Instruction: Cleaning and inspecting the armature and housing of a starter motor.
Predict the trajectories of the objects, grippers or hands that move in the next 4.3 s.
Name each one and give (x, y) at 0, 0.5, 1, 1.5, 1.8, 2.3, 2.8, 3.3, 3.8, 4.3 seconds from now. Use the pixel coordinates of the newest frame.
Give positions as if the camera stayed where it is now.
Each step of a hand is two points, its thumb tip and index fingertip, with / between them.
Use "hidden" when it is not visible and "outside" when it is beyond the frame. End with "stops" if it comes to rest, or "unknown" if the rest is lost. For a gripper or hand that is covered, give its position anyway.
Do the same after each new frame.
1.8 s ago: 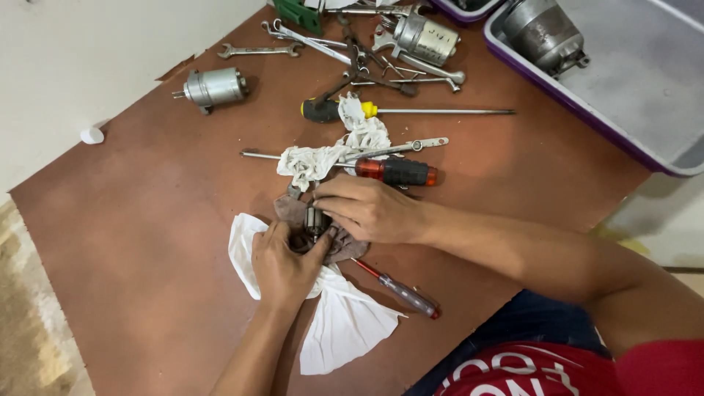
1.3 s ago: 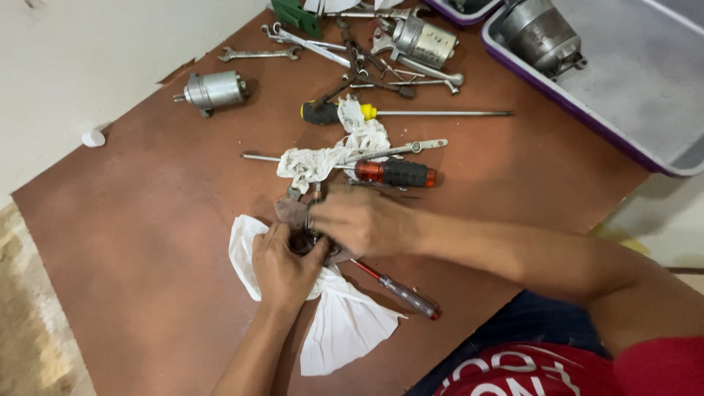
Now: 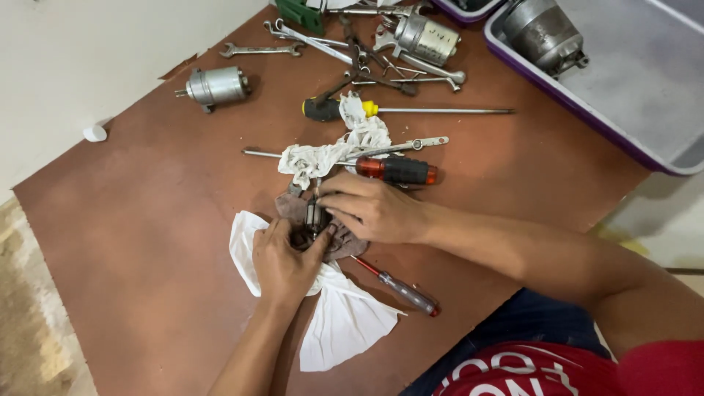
small dark piece of sandpaper: (322, 202) (321, 203) (320, 204) (319, 205) (323, 206) (338, 206) (338, 210) (325, 206) (322, 214) (321, 219)
right hand: (327, 210)/(317, 203) (322, 223)/(315, 220) (325, 226)/(319, 222) (323, 212)/(317, 209) (329, 206)/(314, 200) (329, 213)/(319, 206) (326, 214)/(321, 208) (326, 215)/(317, 216) (321, 224)/(318, 221) (319, 233)/(315, 228)

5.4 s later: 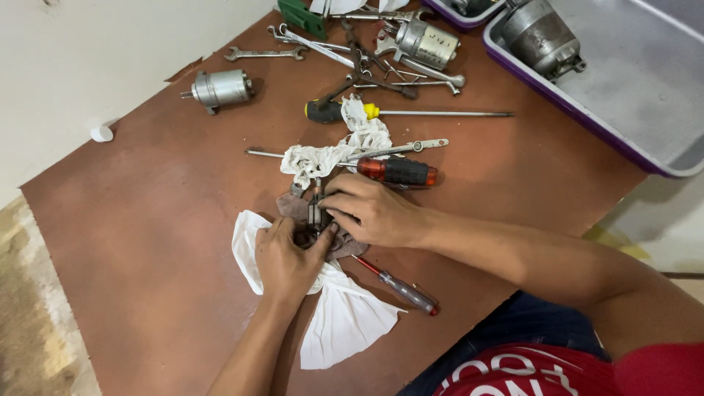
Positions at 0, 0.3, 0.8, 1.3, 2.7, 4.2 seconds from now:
right hand: (329, 210)/(322, 205) (328, 217)/(321, 215) (330, 218)/(316, 206) (337, 208)/(320, 195) (338, 211)/(323, 199) (335, 223)/(324, 220)

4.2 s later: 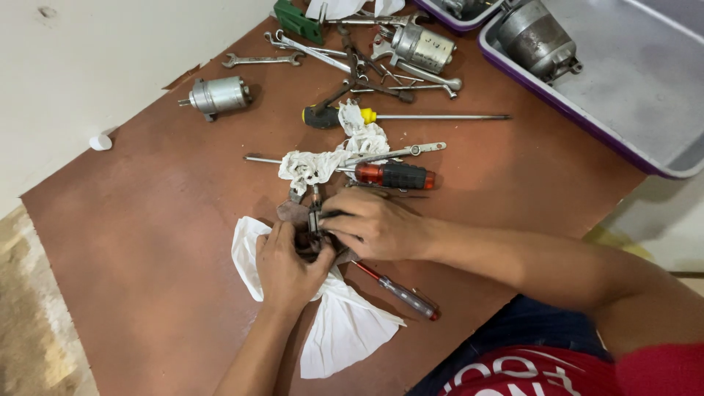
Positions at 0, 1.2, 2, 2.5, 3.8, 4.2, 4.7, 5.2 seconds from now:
right hand: (334, 228)/(324, 225) (334, 224)/(321, 222) (332, 227)/(322, 225) (332, 219)/(320, 211) (331, 216)/(321, 213) (331, 217)/(323, 215) (331, 215)/(323, 214) (325, 224)/(323, 223)

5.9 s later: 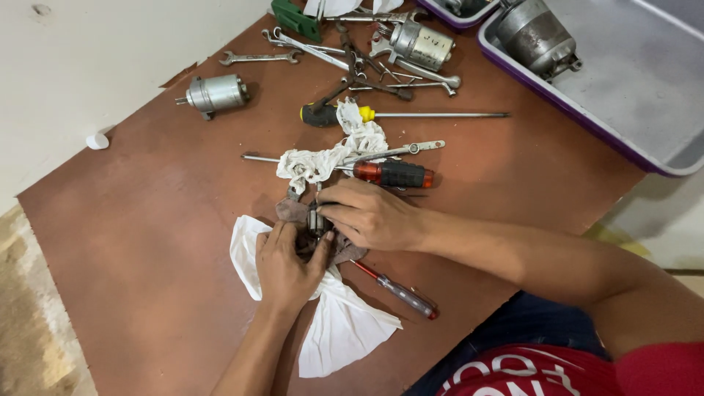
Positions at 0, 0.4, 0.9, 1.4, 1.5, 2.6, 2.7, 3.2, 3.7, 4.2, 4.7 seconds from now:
small dark piece of sandpaper: (324, 205) (324, 205) (323, 207) (323, 207) (323, 207) (326, 206) (327, 205) (326, 206) (327, 204) (322, 222) (322, 214)
right hand: (328, 213)/(321, 211) (329, 210)/(324, 211) (329, 213)/(318, 214) (328, 213)/(318, 215) (328, 213)/(317, 214) (328, 217)/(319, 216) (327, 217)/(320, 215) (328, 216)/(322, 216) (325, 216)/(321, 214) (320, 227)/(320, 228) (322, 220)/(319, 221)

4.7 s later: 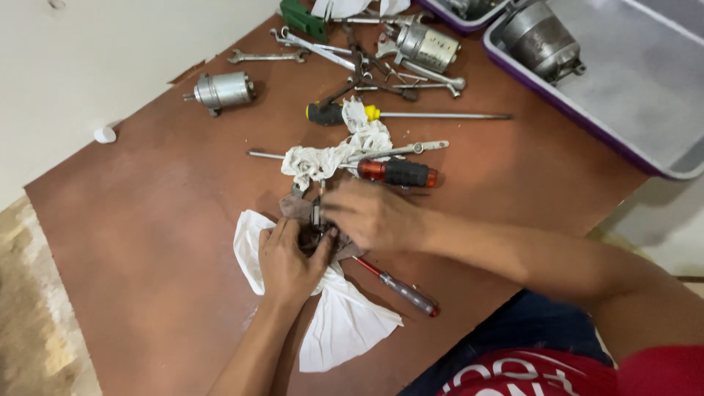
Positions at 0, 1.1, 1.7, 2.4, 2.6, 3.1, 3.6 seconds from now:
small dark piece of sandpaper: (328, 208) (330, 212) (332, 196) stops
right hand: (327, 214)/(324, 215) (329, 218)/(326, 218) (335, 207)/(330, 201) (338, 196)/(330, 191) (337, 201)/(327, 196) stops

